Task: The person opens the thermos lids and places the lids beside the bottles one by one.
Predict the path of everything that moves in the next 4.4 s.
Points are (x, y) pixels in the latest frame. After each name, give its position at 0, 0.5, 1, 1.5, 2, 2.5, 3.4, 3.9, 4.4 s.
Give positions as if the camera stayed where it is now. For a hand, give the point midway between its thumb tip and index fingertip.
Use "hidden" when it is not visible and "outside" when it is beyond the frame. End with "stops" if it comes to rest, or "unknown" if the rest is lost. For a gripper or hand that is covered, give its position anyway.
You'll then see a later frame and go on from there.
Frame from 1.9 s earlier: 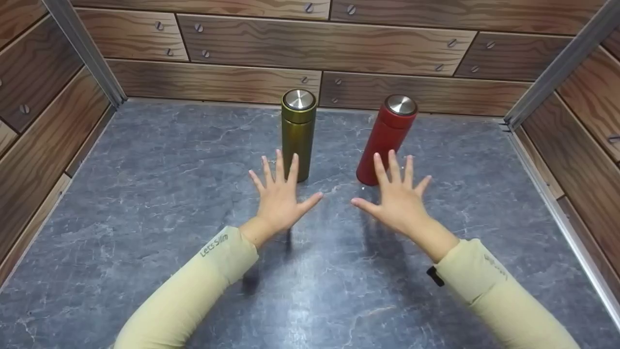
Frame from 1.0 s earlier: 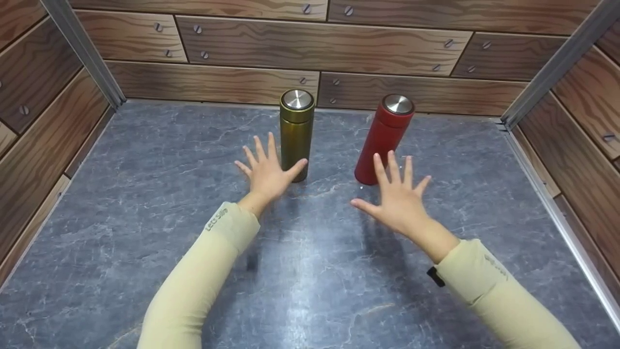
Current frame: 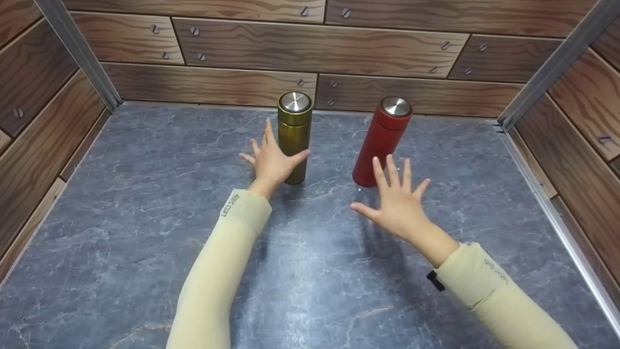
gold thermos bottle: (294, 148) (294, 148) (294, 148) (292, 157) (299, 173) (320, 187) (328, 192) (321, 184) (315, 182)
gold thermos lid: (294, 107) (294, 107) (295, 107) (293, 116) (305, 134) (326, 146) (340, 153) (348, 157) (355, 160)
left hand: (298, 141) (302, 140) (305, 142) (306, 151) (314, 168) (334, 181) (344, 185) (341, 186) (334, 185)

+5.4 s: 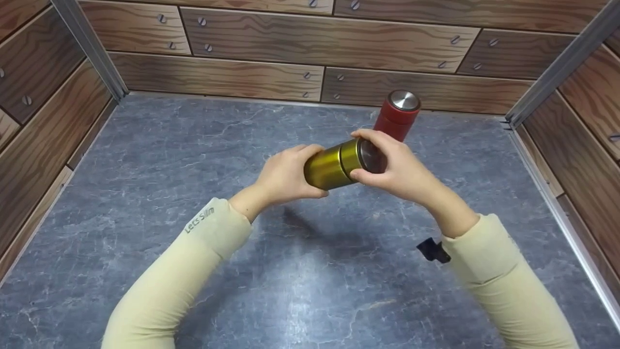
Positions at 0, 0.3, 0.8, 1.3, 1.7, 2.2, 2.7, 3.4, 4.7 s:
gold thermos bottle: (312, 173) (310, 171) (307, 170) (305, 170) (305, 170) (305, 169) (304, 171) (303, 171) (299, 172)

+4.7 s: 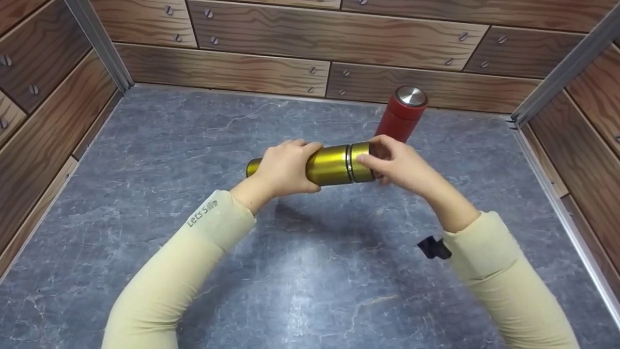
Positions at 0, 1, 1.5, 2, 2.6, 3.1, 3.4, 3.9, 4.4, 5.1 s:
gold thermos bottle: (304, 167) (305, 163) (299, 151) (291, 137) (292, 136) (291, 138) (290, 137) (291, 137) (296, 127) (306, 124)
gold thermos lid: (363, 162) (371, 152) (378, 153) (350, 177) (329, 192) (321, 198) stops
left hand: (330, 173) (330, 169) (318, 158) (309, 144) (310, 143) (309, 144) (308, 144) (307, 144) (310, 134) (318, 124)
right hand: (368, 157) (374, 158) (381, 158) (357, 182) (340, 200) (333, 203) (335, 206) (337, 204) (367, 201) (389, 202)

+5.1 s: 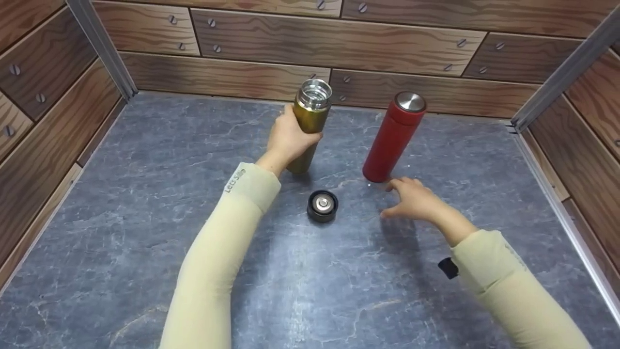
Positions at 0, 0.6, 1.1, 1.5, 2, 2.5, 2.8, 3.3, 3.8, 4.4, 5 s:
left hand: (319, 130) (320, 130) (317, 131) (315, 132) (303, 147) (325, 165) (345, 162) (369, 147) (378, 138) (393, 139) (403, 142)
right hand: (390, 206) (398, 208) (396, 209) (393, 206) (397, 186) (405, 172) (413, 174) (428, 177) (442, 178) stops

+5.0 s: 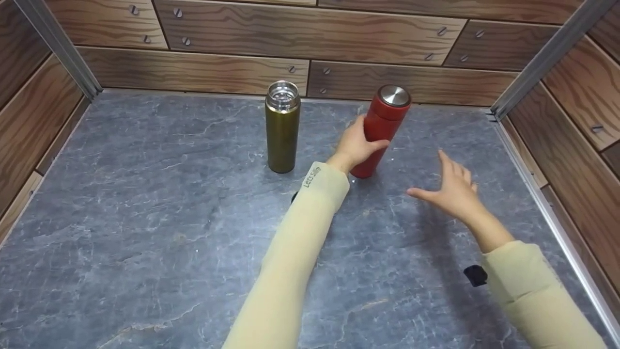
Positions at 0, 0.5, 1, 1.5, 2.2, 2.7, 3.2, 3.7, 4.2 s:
red thermos bottle: (376, 139) (373, 136) (364, 129) (355, 128) (334, 137) (317, 146) (304, 150) (294, 150) (294, 154)
red thermos lid: (391, 101) (391, 97) (385, 89) (385, 93) (373, 108) (359, 121) (346, 127) (341, 134) (344, 140)
left hand: (386, 136) (386, 133) (378, 127) (370, 130) (352, 141) (337, 150) (325, 153) (319, 155) (320, 158)

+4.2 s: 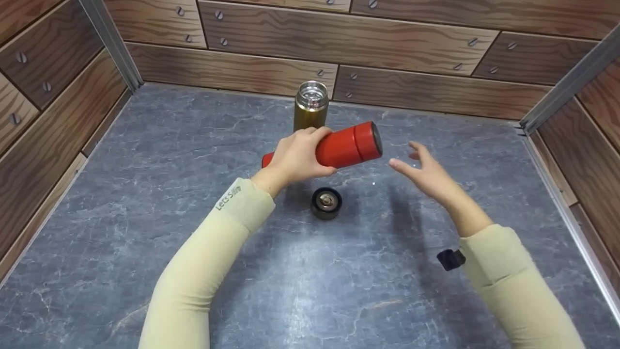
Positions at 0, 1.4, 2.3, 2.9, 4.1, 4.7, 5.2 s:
red thermos lid: (368, 141) (379, 151) (383, 152) (382, 153) (386, 160) stops
left hand: (343, 158) (352, 164) (355, 163) (353, 164) stops
right hand: (407, 156) (385, 148) (387, 149) (387, 150) (390, 151) (385, 161) (388, 160)

